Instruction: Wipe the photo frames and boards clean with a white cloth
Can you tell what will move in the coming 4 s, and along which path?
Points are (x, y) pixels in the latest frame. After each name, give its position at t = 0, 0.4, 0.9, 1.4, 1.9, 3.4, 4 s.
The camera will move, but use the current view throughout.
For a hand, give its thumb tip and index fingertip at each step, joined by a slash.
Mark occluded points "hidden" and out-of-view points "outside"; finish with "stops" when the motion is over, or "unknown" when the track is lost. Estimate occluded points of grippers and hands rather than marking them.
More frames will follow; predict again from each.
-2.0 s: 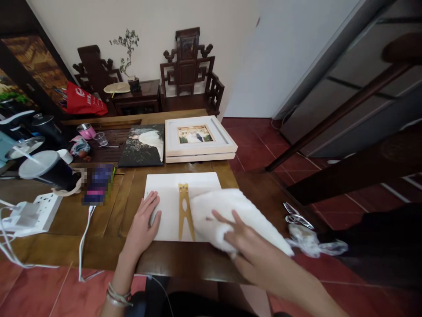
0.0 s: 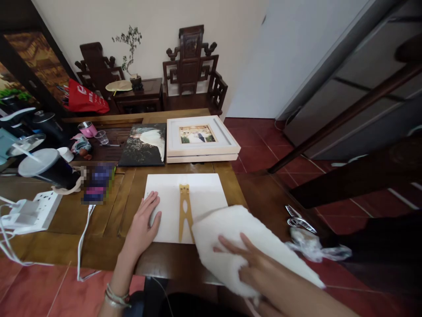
white cloth: (244, 249) (220, 193) (191, 177) (203, 179) (200, 178) (233, 217) (217, 236)
right hand: (258, 290)/(239, 293) (213, 206)/(206, 210) (178, 188)/(174, 189) (187, 186)/(184, 188) (188, 185)/(185, 187) (239, 243)/(224, 247) (199, 271)/(193, 268)

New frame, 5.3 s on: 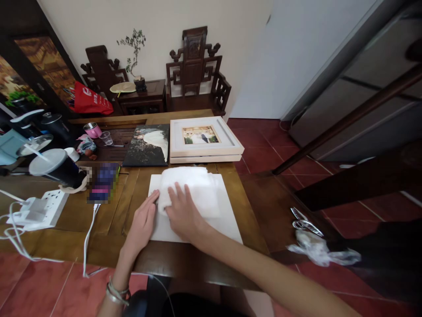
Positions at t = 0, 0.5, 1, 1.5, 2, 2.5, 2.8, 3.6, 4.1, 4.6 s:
white cloth: (187, 189) (202, 212) (180, 177) (240, 219) (224, 178) (241, 237) (208, 188) (180, 195) (200, 191) (201, 178)
left hand: (155, 205)/(160, 193) (161, 211)/(162, 193) (161, 209)/(164, 197) (161, 210)/(165, 197) (161, 209)/(165, 197) (162, 209)/(166, 197) (162, 210)/(165, 197) (149, 204)/(152, 185) (162, 208)/(165, 194) (163, 209)/(167, 195)
right hand: (169, 216)/(166, 211) (187, 240)/(180, 235) (170, 187)/(166, 189) (243, 246)/(229, 248) (218, 192)/(213, 196) (254, 272)/(233, 273) (199, 208)/(189, 204) (168, 227)/(164, 223) (185, 214)/(177, 211) (191, 188)/(185, 190)

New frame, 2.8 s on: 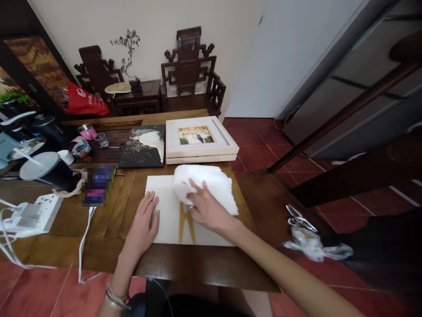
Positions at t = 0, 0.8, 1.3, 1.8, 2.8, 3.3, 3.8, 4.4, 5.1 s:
white cloth: (204, 188) (176, 197) (196, 192) (197, 179) (221, 182) (233, 205) (228, 219) (218, 185) (220, 194)
left hand: (158, 212)/(162, 199) (145, 206)/(147, 187) (159, 210)/(162, 196) stops
right hand: (195, 209)/(185, 206) (165, 229)/(161, 225) (181, 216)/(174, 212) (187, 190)/(182, 192) (215, 199)/(208, 202) (241, 234)/(217, 227) (210, 251)/(216, 257) (200, 205)/(204, 210) (203, 212)/(206, 219)

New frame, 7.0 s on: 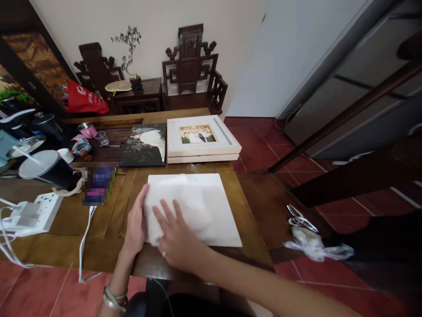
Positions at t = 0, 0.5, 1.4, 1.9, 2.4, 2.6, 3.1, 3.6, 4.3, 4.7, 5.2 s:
white cloth: (180, 210) (191, 191) (234, 219) (219, 182) (245, 192) (238, 184) (231, 218) (220, 180) (222, 191) (229, 207) (221, 197)
left hand: (139, 206)/(146, 187) (160, 211)/(164, 197) stops
right hand: (157, 245)/(158, 238) (168, 211)/(171, 209) (214, 241)/(220, 251) (200, 200)/(204, 204) (260, 219)/(231, 204) (234, 203)/(227, 210) (213, 242)/(217, 249) (214, 200)/(208, 204) (215, 213)/(208, 217) (228, 237)/(216, 241) (213, 218)/(204, 220)

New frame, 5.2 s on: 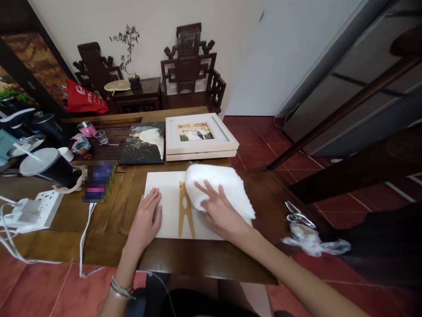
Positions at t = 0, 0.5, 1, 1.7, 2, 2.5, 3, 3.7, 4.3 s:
white cloth: (218, 192) (212, 236) (188, 190) (182, 188) (188, 225) (172, 176) (223, 175) (218, 180) (237, 231)
left hand: (160, 207)/(164, 194) (160, 205)/(163, 189) (157, 206)/(162, 189) (153, 203)/(153, 185) (148, 203)/(150, 184) (160, 207)/(164, 194) (160, 207)/(162, 191) stops
right hand: (210, 212)/(202, 215) (183, 264)/(190, 266) (168, 217)/(169, 216) (164, 205)/(164, 205) (172, 262)/(170, 261) (160, 192)/(157, 191) (219, 193)/(208, 196) (216, 199)/(205, 202) (246, 264)/(229, 275)

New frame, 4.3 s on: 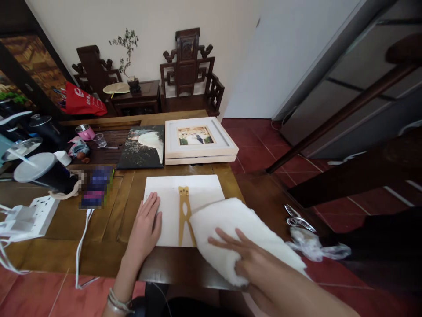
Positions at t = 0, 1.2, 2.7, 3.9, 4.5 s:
white cloth: (239, 240) (196, 190) (188, 189) (225, 201) (237, 244)
right hand: (250, 276)/(232, 287) (178, 211)/(175, 211) (177, 210)/(169, 209) (227, 227)/(215, 232) (227, 277)/(228, 292)

